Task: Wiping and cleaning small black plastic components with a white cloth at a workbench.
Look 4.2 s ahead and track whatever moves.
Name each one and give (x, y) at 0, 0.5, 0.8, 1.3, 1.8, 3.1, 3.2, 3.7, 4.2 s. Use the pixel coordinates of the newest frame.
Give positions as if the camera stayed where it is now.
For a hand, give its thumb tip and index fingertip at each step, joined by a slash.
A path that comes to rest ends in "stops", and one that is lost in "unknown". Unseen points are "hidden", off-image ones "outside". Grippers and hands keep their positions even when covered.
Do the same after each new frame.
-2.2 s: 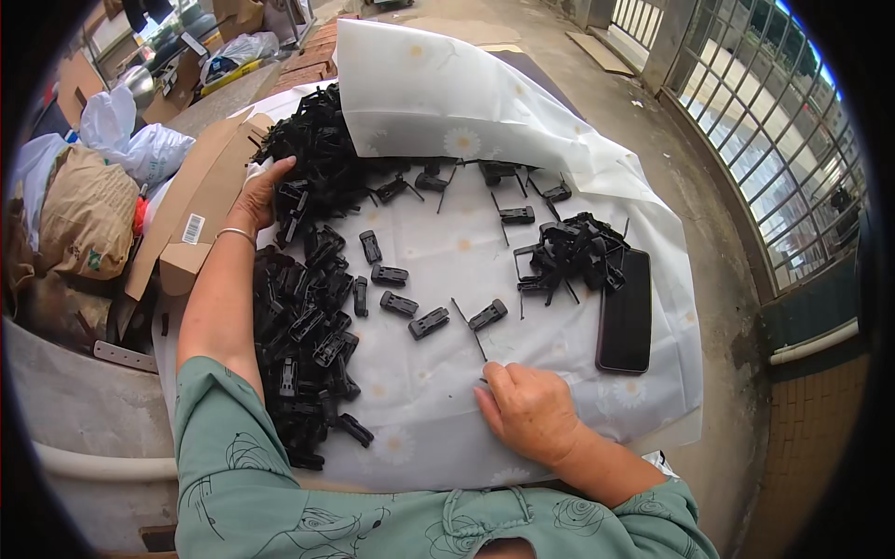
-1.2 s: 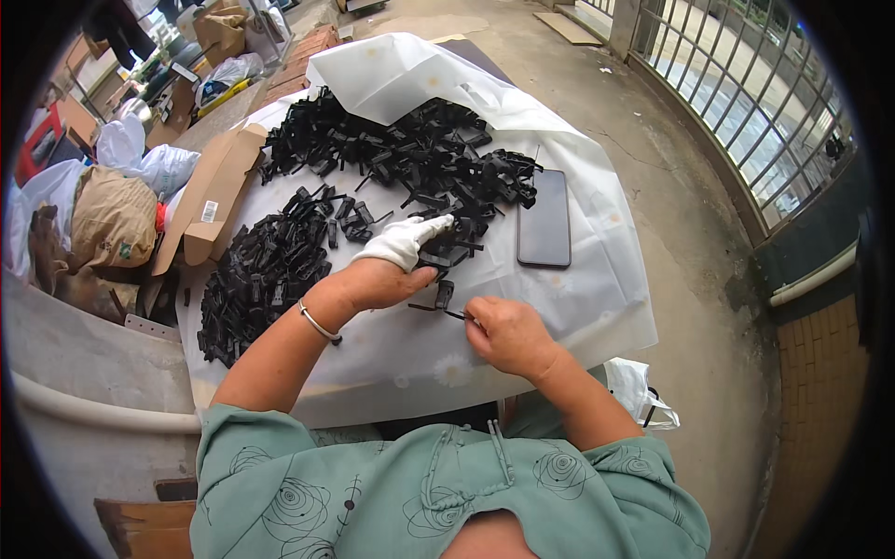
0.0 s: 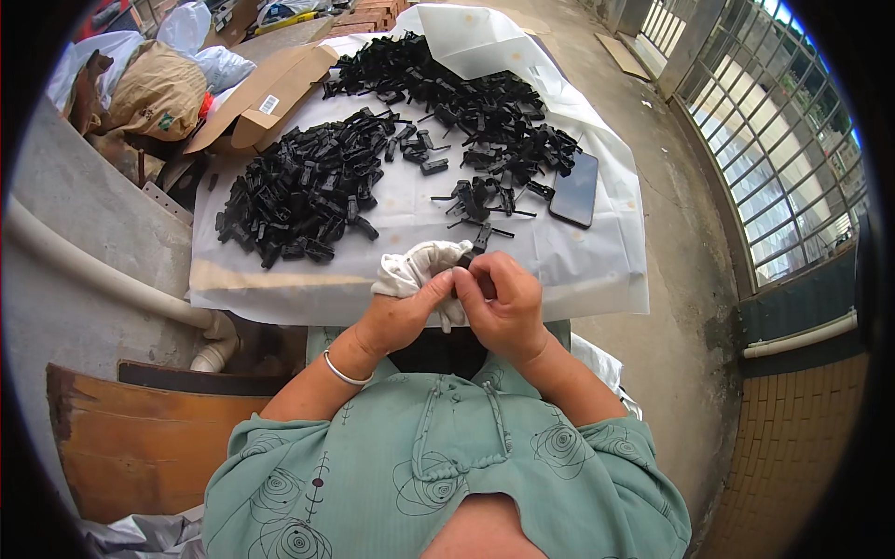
small thin-bladed trimming knife: hidden hidden hidden (462, 259) (465, 283) hidden hidden (464, 276) hidden
black plastic clip part: (466, 261) (444, 273) (437, 277) (433, 257) (425, 260) (392, 176) stops
black plastic clip part: (482, 238) (482, 238) (482, 238) (482, 238) (482, 238) (483, 236) (486, 236) (445, 277) (447, 271)
left hand: (452, 276)/(463, 256) (447, 284)/(448, 256) (442, 284)/(444, 258) (439, 268)/(436, 242) (429, 266)/(437, 235) (385, 227)/(382, 185) (400, 247)/(404, 229) (445, 266)/(455, 262) (448, 285)/(451, 263)
right hand: (450, 279)/(468, 276) (455, 274)/(466, 286) (447, 270)/(456, 286) (458, 267)/(462, 277) (461, 290)/(462, 282) (472, 246)/(498, 245) (479, 249)/(501, 245) (455, 293)/(457, 268) (457, 276)/(465, 285)

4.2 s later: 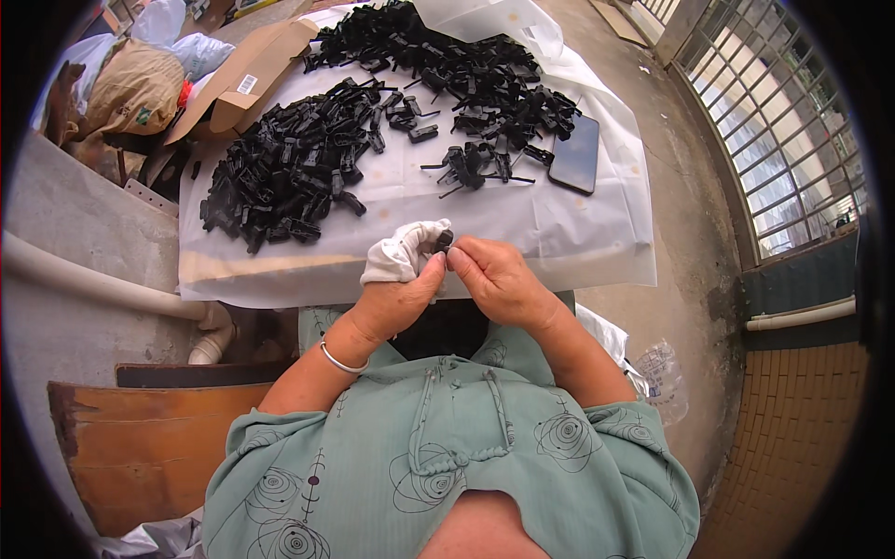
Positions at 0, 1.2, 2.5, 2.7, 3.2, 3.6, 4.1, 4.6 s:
right hand: (452, 250)/(462, 259) (445, 264)/(442, 253) (441, 242)/(450, 259) (443, 246)/(449, 265) (439, 248)/(445, 266) (452, 239)/(459, 254) (452, 248)/(460, 261) (455, 248)/(467, 263)

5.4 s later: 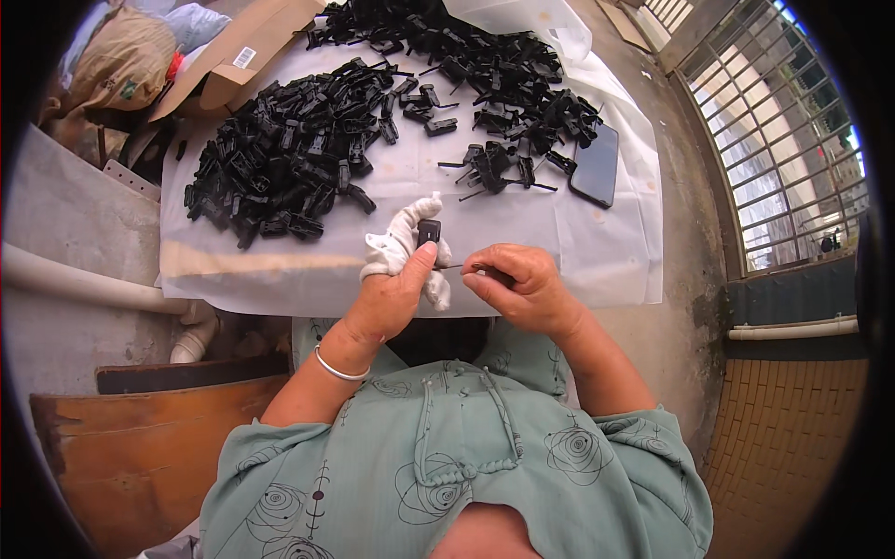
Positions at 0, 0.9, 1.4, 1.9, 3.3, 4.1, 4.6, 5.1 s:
small thin-bladed trimming knife: (470, 268) hidden hidden hidden hidden hidden (504, 244) hidden
black plastic clip part: (428, 235) (453, 250) hidden hidden hidden hidden hidden hidden
black plastic clip part: hidden hidden hidden (492, 185) (488, 213) (472, 221) (478, 246) (475, 245)
left hand: (431, 241)/(434, 207) (456, 264)/(464, 243) (395, 184)/(390, 133) (489, 197)/(477, 178) (477, 222)/(483, 198) (477, 232)/(477, 197) (474, 250)/(489, 222) (477, 256)/(489, 235)
right hand: (471, 279)/(471, 269) (463, 254)/(471, 268) (510, 190)/(517, 180) (498, 212)/(503, 203) (483, 219)/(495, 214) (480, 221)/(475, 241) (489, 249)/(493, 241) (481, 253)/(485, 264)

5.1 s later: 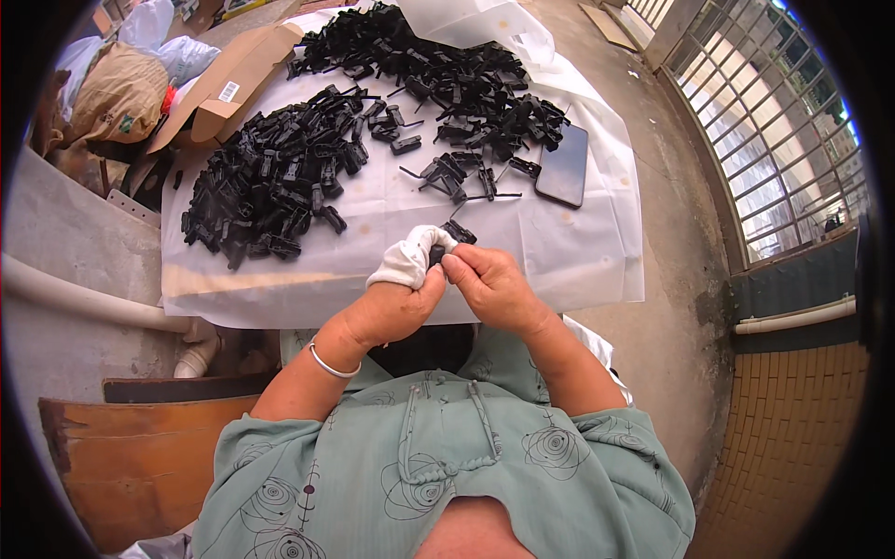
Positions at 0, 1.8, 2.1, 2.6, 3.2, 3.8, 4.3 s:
black plastic clip part: (459, 232) (446, 246) (440, 255) (429, 250) (431, 259) (434, 255) (416, 244)
left hand: (438, 267)/(450, 246) (443, 263)/(450, 241) (443, 266)/(446, 239) (430, 257)/(438, 228) (436, 274)/(450, 254) (435, 268)/(443, 246) (419, 255)/(440, 227)
right hand: (443, 263)/(450, 274) (453, 249)/(459, 264) (449, 257)/(454, 272) (450, 272)/(452, 256) (448, 266)/(456, 272) (437, 255)/(441, 275) (515, 202)/(522, 191)

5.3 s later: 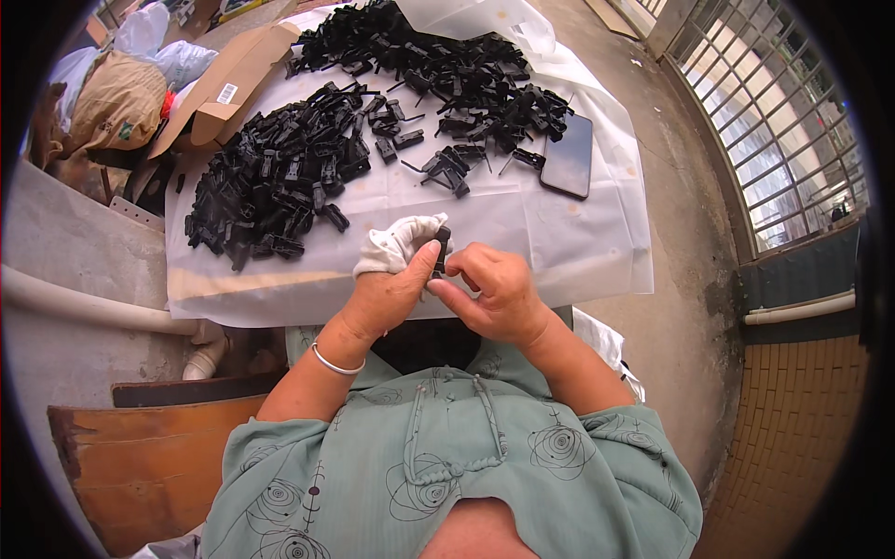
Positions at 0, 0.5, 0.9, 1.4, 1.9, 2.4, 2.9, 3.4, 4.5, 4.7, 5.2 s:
black plastic clip part: (441, 249) (438, 252) (423, 230) (421, 240) (433, 253) hidden hidden hidden hidden hidden hidden
black plastic clip part: hidden hidden hidden hidden hidden hidden (435, 205) (446, 249) (416, 237) (412, 237) (431, 252)
left hand: (436, 242)/(441, 220) (440, 260)/(443, 235) (437, 245)/(433, 216) (426, 245)/(433, 215) (434, 264)/(446, 244) (338, 186)/(339, 136) (427, 224)/(419, 194) (442, 251)/(442, 233) (422, 238)/(424, 210) (415, 236)/(424, 207) (436, 263)/(452, 246)
right hand: (443, 269)/(460, 271) (446, 253)/(457, 269) (454, 243)/(453, 245) (459, 263)/(461, 254) (440, 259)/(446, 270) (469, 179)/(476, 174) (464, 224)/(465, 219) (443, 247)/(457, 233) (449, 263)/(449, 251) (452, 266)/(454, 257) (438, 270)/(449, 265)

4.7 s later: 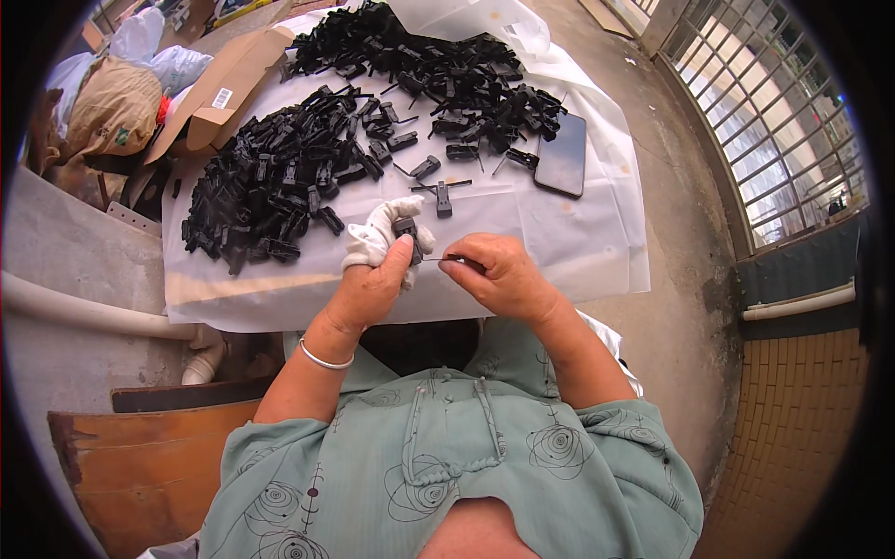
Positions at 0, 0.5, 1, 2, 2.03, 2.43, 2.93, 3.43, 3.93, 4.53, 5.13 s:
small thin-bladed trimming knife: (452, 259) (458, 255) hidden hidden hidden hidden (461, 240) hidden hidden hidden (447, 262)
black plastic clip part: (407, 238) (426, 252) (419, 251) hidden hidden hidden hidden hidden hidden hidden hidden
black plastic clip part: (443, 200) (443, 200) (443, 200) (444, 203) (438, 212) (429, 258) (440, 243) (430, 250) (426, 244) (424, 250) (401, 239)
left hand: (410, 236)/(418, 207) (430, 262)/(447, 245) (417, 264)/(435, 243) (403, 236)/(414, 231) (404, 233)/(418, 231) (411, 230)/(426, 235) (432, 251)/(436, 232) (431, 260)/(435, 232) (428, 257)/(433, 233) (424, 261)/(428, 238) (409, 245)/(412, 220)
right hand: (448, 266)/(449, 257) (433, 270)/(445, 265) (436, 260)/(446, 273) (454, 228)/(457, 205) (452, 235)/(452, 209) (460, 254)/(439, 232) (438, 248)/(450, 245) (438, 248)/(443, 267) (436, 250)/(437, 271) (432, 251)/(431, 274) (439, 274)/(437, 267)

